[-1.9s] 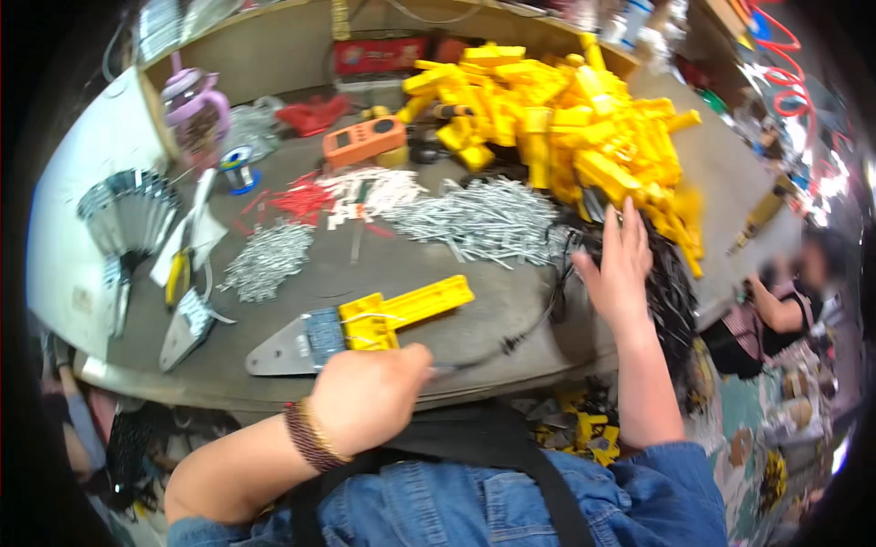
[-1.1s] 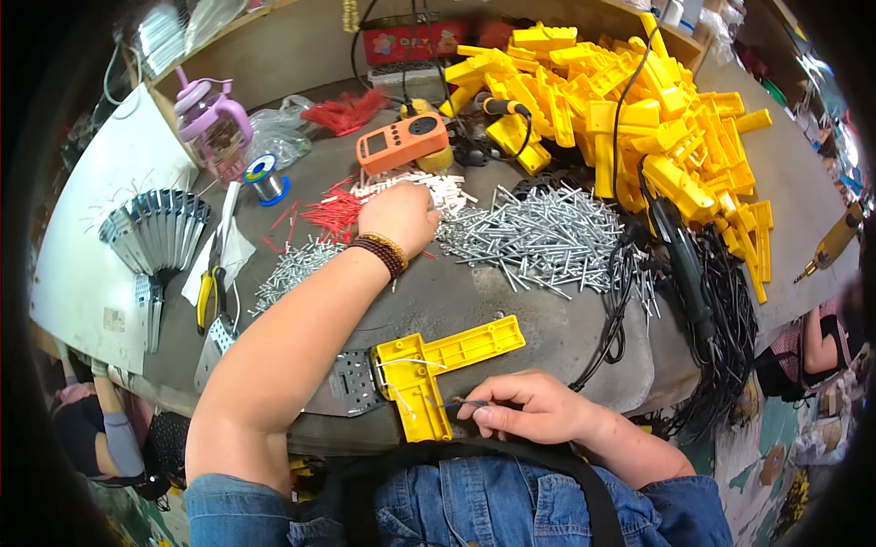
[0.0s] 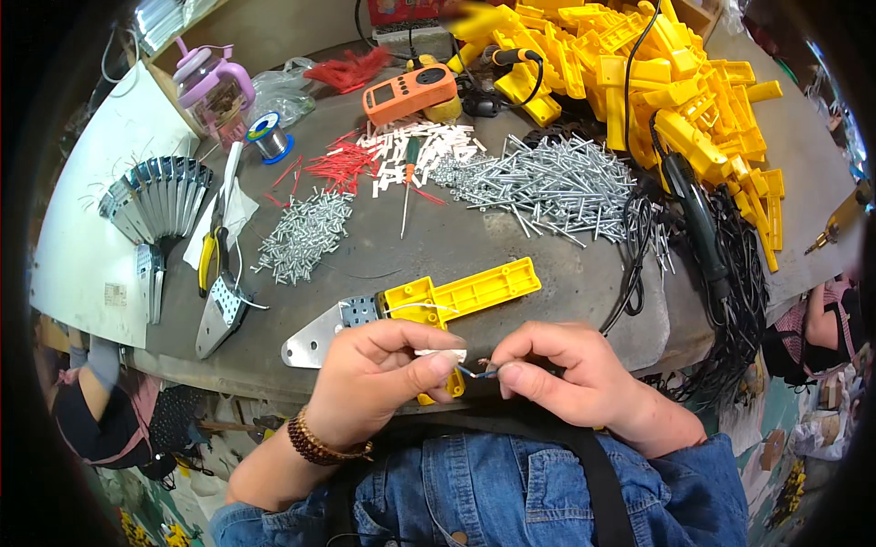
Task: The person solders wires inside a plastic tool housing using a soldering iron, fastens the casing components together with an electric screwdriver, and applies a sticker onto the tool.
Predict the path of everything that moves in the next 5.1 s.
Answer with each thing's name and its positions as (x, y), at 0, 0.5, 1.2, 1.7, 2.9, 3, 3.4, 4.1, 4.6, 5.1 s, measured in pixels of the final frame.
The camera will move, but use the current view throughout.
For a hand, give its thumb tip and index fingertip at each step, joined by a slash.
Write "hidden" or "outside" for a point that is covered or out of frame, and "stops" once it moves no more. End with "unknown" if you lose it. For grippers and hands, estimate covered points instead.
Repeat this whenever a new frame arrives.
black power cord: (628, 290) (622, 305) (619, 310) (620, 308) (579, 314) (581, 313) (595, 308) (591, 308) (609, 294) (611, 290)
white insulating sleeve: (441, 354) (483, 381) hidden hidden hidden hidden hidden hidden hidden hidden
white insulating sleeve: hidden hidden (445, 394) (450, 390) hidden hidden (488, 383) hidden hidden hidden
left hand: (447, 361)/(455, 342) (476, 393)/(475, 369) (452, 400)/(462, 389) (462, 400)/(463, 392) (486, 423)/(483, 413) (485, 424)/(481, 416) (456, 399)/(457, 372) (435, 416)/(432, 412) (406, 305)/(414, 266) (405, 189)/(408, 177)
right hand: (503, 377)/(492, 374) (494, 399)/(488, 405) (506, 425)/(508, 416) (488, 414)/(496, 399) (505, 429)/(490, 360) (512, 431)/(489, 352) (497, 400)/(492, 372) (476, 415)/(475, 407) (485, 367)/(471, 362) (489, 359)/(473, 357)

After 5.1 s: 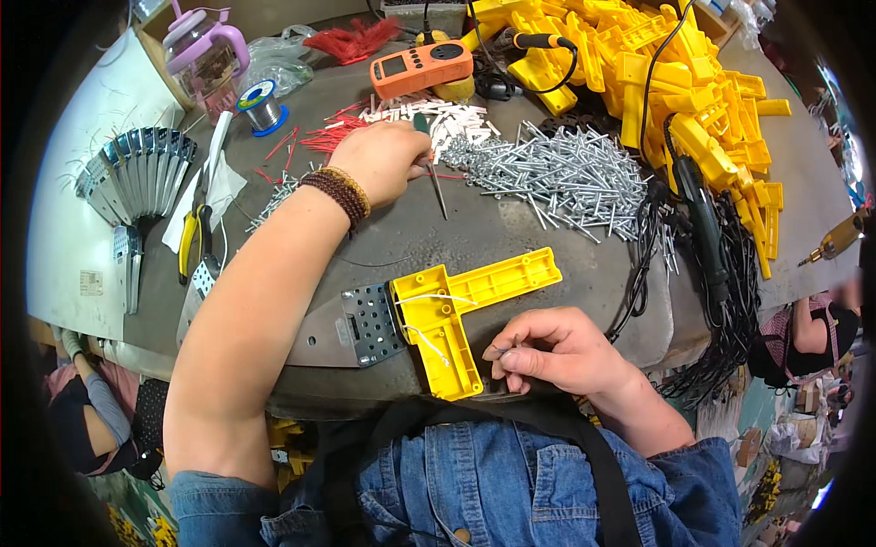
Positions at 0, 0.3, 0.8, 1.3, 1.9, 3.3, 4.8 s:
yellow tool housing with metal plate: (423, 304) (423, 304) (423, 304) (423, 304) (443, 327) (448, 328) (456, 343)
black power cord: (634, 293) (641, 297) (639, 302) (630, 306) (624, 304) (586, 304) (594, 310)
thin red sleeve: (446, 175) (385, 197) (508, 330) (499, 355) (422, 349) (362, 328) (384, 336)
left hand: (409, 171)/(413, 158) (356, 201)/(356, 197) (472, 346)/(467, 333) (465, 360)/(458, 348) (431, 371)/(421, 358) (444, 361)/(447, 355) (445, 389)/(451, 383)
right hand: (507, 360)/(488, 356) (510, 352)/(493, 343) (509, 353)/(514, 343) (511, 374)/(515, 361) (517, 327)/(509, 332) (485, 356)/(478, 349) (494, 382)/(494, 374)

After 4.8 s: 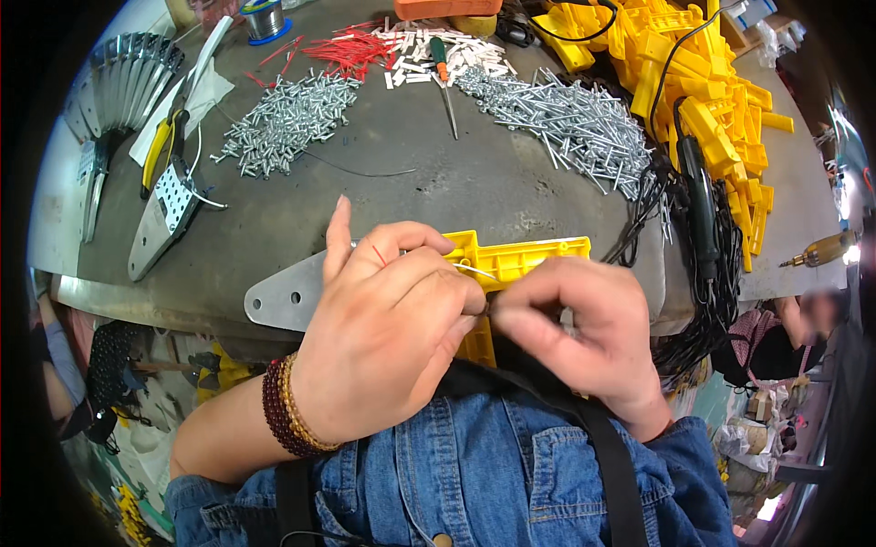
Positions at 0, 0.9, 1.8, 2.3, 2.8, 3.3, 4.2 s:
yellow tool housing with metal plate: (465, 268) (457, 279) (465, 283) (469, 283) (477, 288) (487, 280) (470, 296)
black power cord: (624, 243) (638, 249) (643, 229) (635, 214) (633, 207) (634, 223) (636, 220)
thin red sleeve: (379, 254) hidden (474, 258) (481, 246) (487, 246) hidden hidden
left hand: (449, 322)/(460, 313) (439, 291)/(463, 258) (445, 269)/(481, 206) (454, 258)/(481, 216) (461, 262)/(490, 218) (452, 278)/(465, 254) (464, 288)/(464, 273)
right hand: (507, 316)/(508, 307) (486, 294)/(489, 285) (520, 310)/(517, 291) (505, 257)/(495, 249) (504, 250)/(503, 253) (519, 287)/(522, 279) (503, 292)/(502, 275)

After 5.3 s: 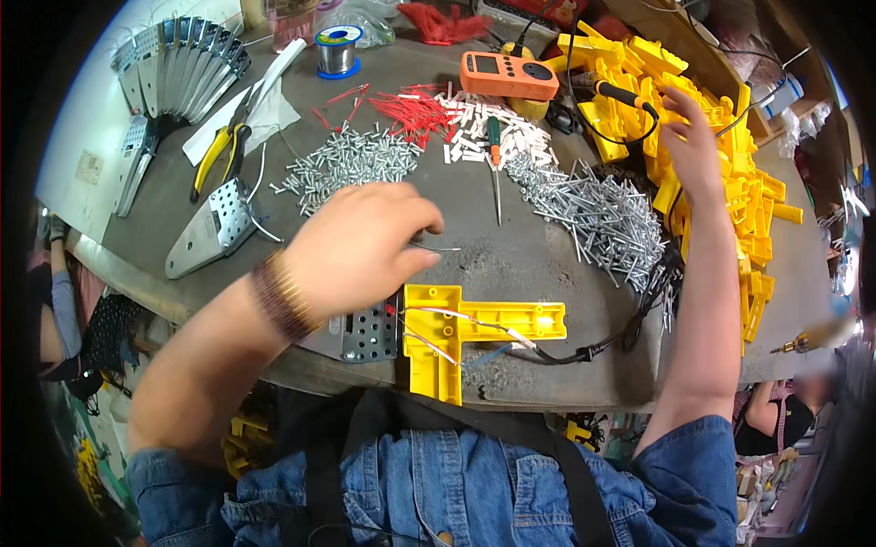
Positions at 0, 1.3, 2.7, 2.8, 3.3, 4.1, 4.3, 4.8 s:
black power cord: (630, 332) (630, 332) (630, 332) (630, 332) (630, 332) (630, 332) (638, 299) (632, 305)
white insulating sleeve: (520, 338) (520, 338) (520, 338) (520, 338) (520, 338) (520, 338) (498, 333) (492, 309)
white insulating sleeve: hidden (516, 348) hidden hidden hidden hidden hidden (496, 324)
soldering iron: (617, 93) (591, 219) (589, 249) (588, 250) (613, 239) (618, 94) stops
piece of solder wire: (435, 249) (461, 314) (449, 354) (448, 356) (436, 295) hidden hidden hidden
left hand: (423, 265)/(430, 220) (424, 313)/(429, 301) (408, 355)/(420, 352) (408, 357)/(420, 354) (406, 297)/(418, 284) (396, 383)/(397, 320) (402, 352)/(402, 333) (406, 351)/(397, 339)
right hand: (665, 122)/(668, 93) (670, 171)/(642, 167) (679, 185)/(634, 171) (679, 186)/(635, 172) (692, 189)/(651, 168) (584, 238)/(598, 236) (516, 342)/(539, 329) (514, 325)/(525, 312)

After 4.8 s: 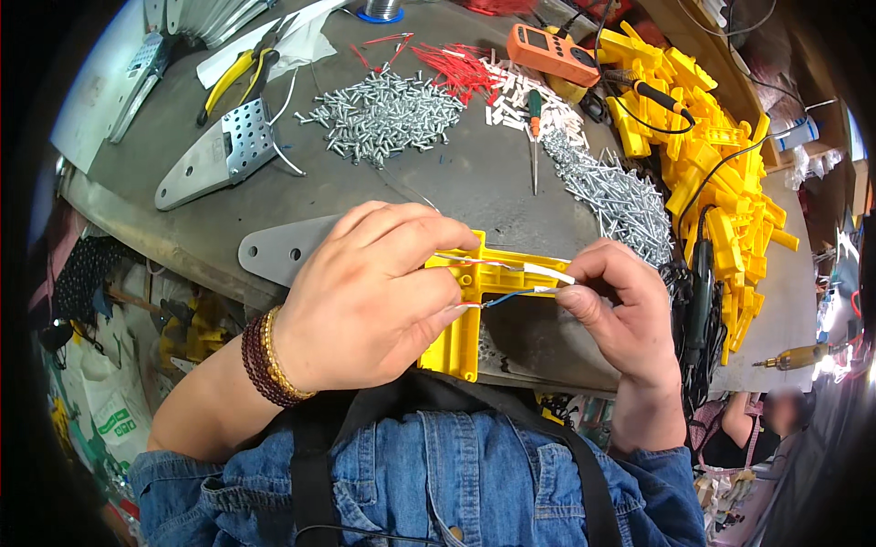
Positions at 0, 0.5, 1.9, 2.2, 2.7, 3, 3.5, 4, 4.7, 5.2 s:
yellow tool housing with metal plate: (460, 276) (462, 273) (469, 266) (479, 275) (479, 275) (471, 277) (473, 282) (513, 318) (513, 318) (534, 273)
black power cord: (671, 287) (651, 281) (655, 276) (657, 275) (606, 322) (606, 322) (606, 322) (606, 322) (613, 311) (678, 293)
white insulating sleeve: (547, 272) (526, 285) (502, 290) (500, 293) (503, 295) (503, 295) (503, 295) hidden hidden hidden
white insulating sleeve: (545, 290) (496, 299) (491, 312) (491, 312) (491, 312) (491, 312) (491, 312) hidden hidden hidden
green and orange screwdriver: (535, 126) (535, 126) (535, 126) (535, 126) (557, 110) (593, 190) (584, 242) (535, 153) (488, 86) (488, 86)
left hand: (439, 312)/(434, 297) (435, 316)/(436, 299) (467, 295)/(456, 284) (447, 285)/(434, 273) (431, 255)/(437, 237) (450, 265)/(453, 256) (468, 264)/(478, 240) (666, 229)/(634, 161) (469, 349)/(483, 330) (468, 311)/(479, 304)
right hand: (555, 294)/(566, 282) (506, 311)/(519, 288) (518, 305)/(530, 287) (517, 311)/(523, 281) (556, 122)/(560, 136) (660, 130)/(636, 128) (694, 143)/(595, 250) (513, 155)/(479, 201) (593, 317)/(603, 301) (560, 293)/(567, 274)

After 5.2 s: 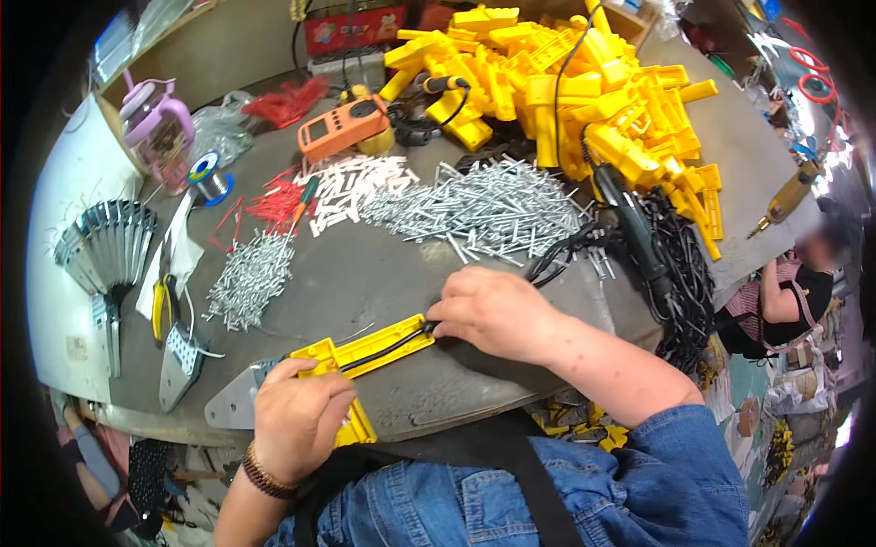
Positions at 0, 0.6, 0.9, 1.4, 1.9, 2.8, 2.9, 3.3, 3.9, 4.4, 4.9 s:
yellow tool housing with metal plate: (323, 369) (318, 370) (308, 372) (304, 375) (300, 374) (311, 365) (310, 364) (312, 364) (294, 380) (306, 397) (316, 379)
black power cord: (545, 267) (490, 286) (469, 295) (443, 308) (443, 308) (458, 306) (458, 308) (462, 305) (530, 266) stops
yellow housing cover: hidden (526, 78) (568, 43) (536, 260) (502, 315) (502, 334) (502, 337) (505, 334) (453, 322) (342, 372) (341, 375)
left hand: (346, 396)/(348, 389) (331, 395)/(318, 372) (335, 392)/(321, 365) (334, 391)/(323, 368) (335, 391)/(317, 365) (329, 397)/(321, 369) (332, 396)/(324, 366) (333, 394)/(323, 360) (326, 390)/(302, 338) (329, 375)/(310, 327) (344, 377)/(325, 302)
right hand: (445, 330)/(442, 311) (495, 96)/(517, 79) (559, 107)/(554, 75) (502, 325)/(461, 268) (460, 374)/(431, 330) (449, 396)/(431, 356) (451, 399)/(430, 360) (454, 392)/(432, 356) (385, 357)/(379, 279) (368, 348)/(356, 313) (342, 316)/(377, 318)

